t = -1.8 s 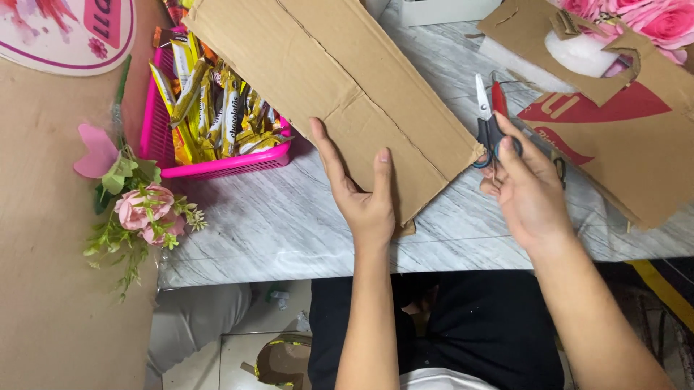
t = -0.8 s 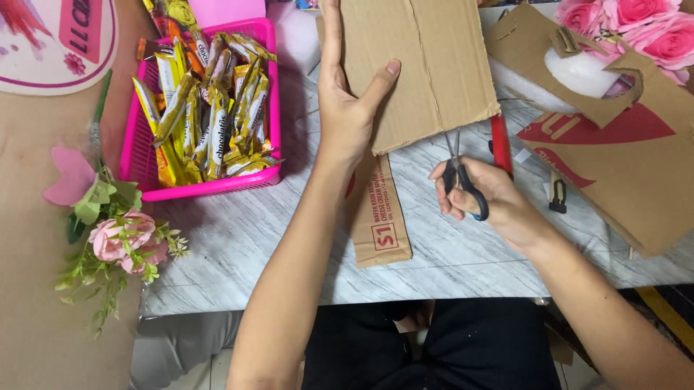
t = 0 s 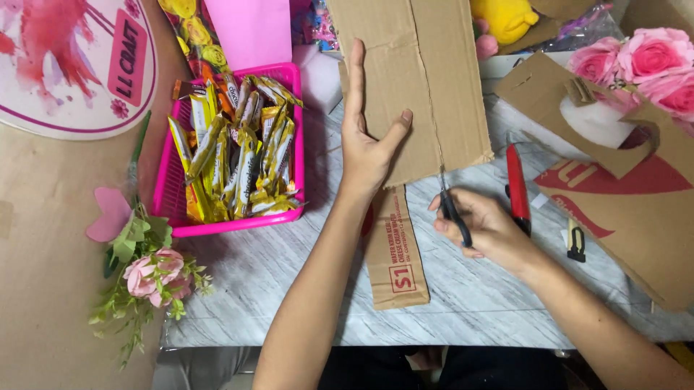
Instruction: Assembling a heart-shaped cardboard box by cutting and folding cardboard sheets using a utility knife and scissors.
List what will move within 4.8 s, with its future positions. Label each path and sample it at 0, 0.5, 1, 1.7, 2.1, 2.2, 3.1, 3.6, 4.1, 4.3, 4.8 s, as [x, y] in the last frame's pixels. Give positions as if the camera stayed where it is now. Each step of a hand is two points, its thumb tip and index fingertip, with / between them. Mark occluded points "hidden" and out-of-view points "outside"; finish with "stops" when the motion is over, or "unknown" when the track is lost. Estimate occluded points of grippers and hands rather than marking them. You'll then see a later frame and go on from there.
plain brown creased cardboard sheet: [410, 70] [393, 67] [394, 71] [391, 76] [392, 77] [392, 76] [389, 79] [390, 78] [390, 78] [388, 76] [391, 70]
black and blue scissors: [448, 204] [436, 187] stops
left hand: [407, 111]/[354, 49] [394, 107]/[343, 52] [393, 106]/[339, 53] [392, 106]/[338, 55] [392, 107]/[337, 55] [392, 107]/[337, 56] [389, 108]/[334, 57] [390, 109]/[333, 60] [390, 109]/[335, 59] stops
right hand: [436, 225]/[432, 214] [421, 209]/[423, 202] stops

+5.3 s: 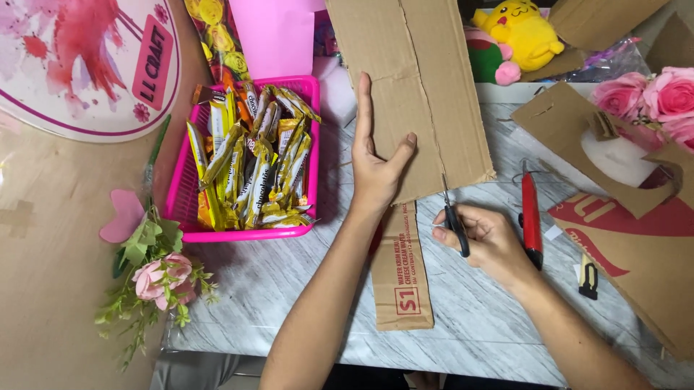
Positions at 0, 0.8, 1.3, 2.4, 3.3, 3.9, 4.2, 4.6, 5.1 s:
plain brown creased cardboard sheet: [410, 87] [407, 90] [405, 90] [414, 93] [409, 98] [414, 98] [414, 99] [418, 101] [422, 101]
left hand: [412, 139]/[358, 75] [412, 132]/[360, 80] [419, 131]/[358, 80] [427, 134]/[364, 84] [421, 135]/[360, 86] [426, 137]/[366, 88] [427, 138]/[367, 89] [432, 142]/[372, 92] [436, 143]/[377, 92]
right hand: [433, 234]/[435, 221] [432, 241]/[432, 227] [432, 241]/[435, 229] [439, 238]/[438, 230] [435, 245]/[439, 233] [435, 245]/[447, 238] stops

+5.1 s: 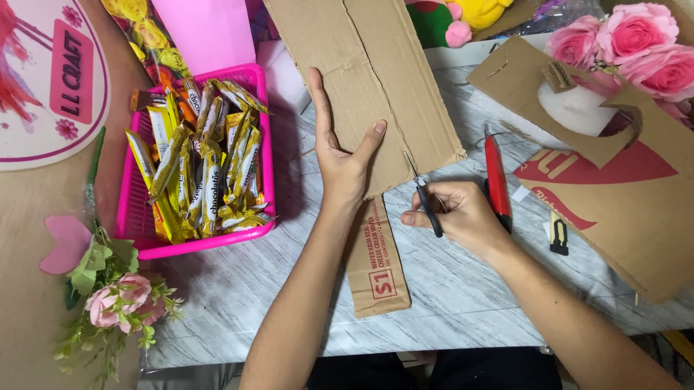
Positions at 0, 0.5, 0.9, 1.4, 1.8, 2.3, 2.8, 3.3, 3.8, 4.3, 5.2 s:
plain brown creased cardboard sheet: [360, 76] [360, 76] [366, 75] [371, 76] [372, 75] [345, 64] [358, 88] [392, 107] [382, 123] [393, 135] [392, 139]
black and blue scissors: [422, 194] [424, 193] [427, 193] [426, 189] [427, 187] [421, 200] [440, 215] [438, 246] stops
red utility knife: [497, 180] [497, 180] [497, 180] [497, 180] [497, 180] [497, 180] [497, 180] [490, 188] [485, 194] [509, 167] [505, 178]
left hand: [382, 119]/[311, 73] [383, 120]/[307, 74] [388, 122]/[309, 74] [389, 123]/[299, 78] [388, 120]/[294, 74] [366, 108]/[268, 66] [372, 126]/[267, 72] [392, 168]/[298, 90] [386, 171]/[313, 100] [381, 180]/[337, 108] [378, 186]/[342, 116]
right hand: [402, 220]/[414, 213] [401, 221]/[416, 212] [402, 222]/[421, 213] [401, 217]/[414, 204] [403, 214]/[410, 203] [407, 224]/[412, 203] [451, 215]/[447, 175] [440, 192]/[456, 161] [465, 177]/[478, 152] [508, 182]/[511, 176] [484, 200]/[516, 193]

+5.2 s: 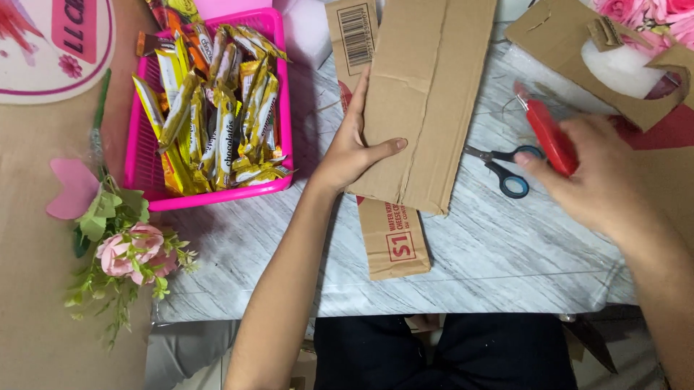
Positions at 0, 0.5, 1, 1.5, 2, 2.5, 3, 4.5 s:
plain brown creased cardboard sheet: [423, 92] [417, 96] [422, 98] [449, 115] [442, 111] [434, 107] [425, 105] [433, 110]
red utility knife: [549, 133] [496, 162] [524, 153] [527, 143] [561, 121] [540, 102] [453, 104] [447, 122]
left hand: [405, 143]/[368, 66] [396, 142]/[366, 67] [413, 143]/[366, 65] [427, 163]/[388, 80] [426, 160]/[388, 81] [424, 153]/[382, 78] [423, 149]/[379, 76] [425, 153]/[383, 79]
right hand: [517, 161]/[550, 156] [487, 191]/[497, 155] [504, 170]/[533, 148] [538, 172]/[526, 122] [569, 133]/[587, 103] [565, 80]/[538, 64] [457, 108]/[448, 67] [429, 150]/[436, 90]

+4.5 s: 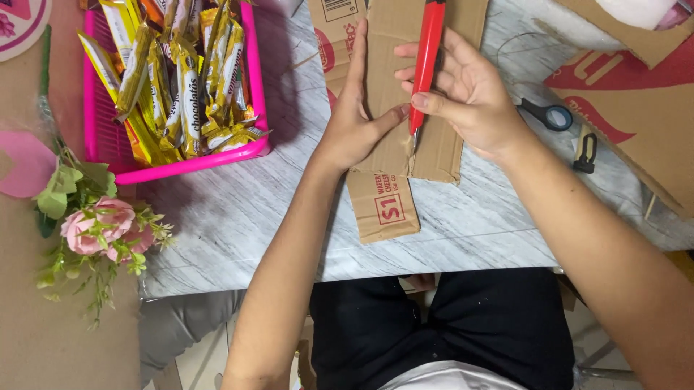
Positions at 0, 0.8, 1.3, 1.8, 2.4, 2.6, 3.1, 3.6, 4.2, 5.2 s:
red utility knife: [427, 60] [432, 60] [427, 57] [438, 39] [440, 27] [441, 21] outside outside [467, 24] [464, 20]
right hand: [413, 101]/[419, 28] [419, 106]/[415, 42] [416, 105]/[410, 37] [425, 85]/[430, 26] [427, 72]/[427, 5] [429, 64]/[428, 3] [450, 16]/outside outside [448, 58]/outside [443, 68]/outside

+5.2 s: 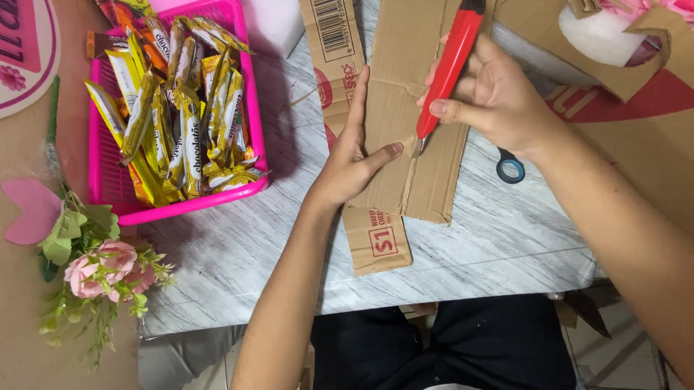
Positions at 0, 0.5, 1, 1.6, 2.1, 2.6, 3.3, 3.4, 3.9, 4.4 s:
plain brown creased cardboard sheet: [418, 94] [415, 92] [421, 93] [426, 93] [371, 70] [356, 58] [347, 54] [344, 53] [338, 48] [319, 26]
black and blue scissors: [507, 160] [507, 160] [507, 160] [507, 160] [507, 160] [507, 145] [463, 185] [450, 193] [438, 193] [452, 193]
red utility knife: [450, 67] [444, 57] [455, 27] [477, 2] [512, 68] [500, 87] stops
left hand: [403, 144]/[365, 68] [403, 145]/[364, 69] [403, 147]/[366, 70] [404, 147]/[368, 70] [371, 122]/[333, 79] [363, 114]/[325, 80] [354, 113]/[314, 80] [351, 112]/[307, 77] [348, 107]/[303, 74] [343, 90]/[287, 59]
right hand: [433, 109]/[438, 41] [431, 94]/[436, 40] [444, 57]/[452, 22] [468, 19]/outside [505, 105]/[505, 70] [504, 153]/[511, 131] [496, 187]/[473, 157] [485, 189]/[461, 160] [465, 191]/[441, 158] [447, 215]/[439, 188]

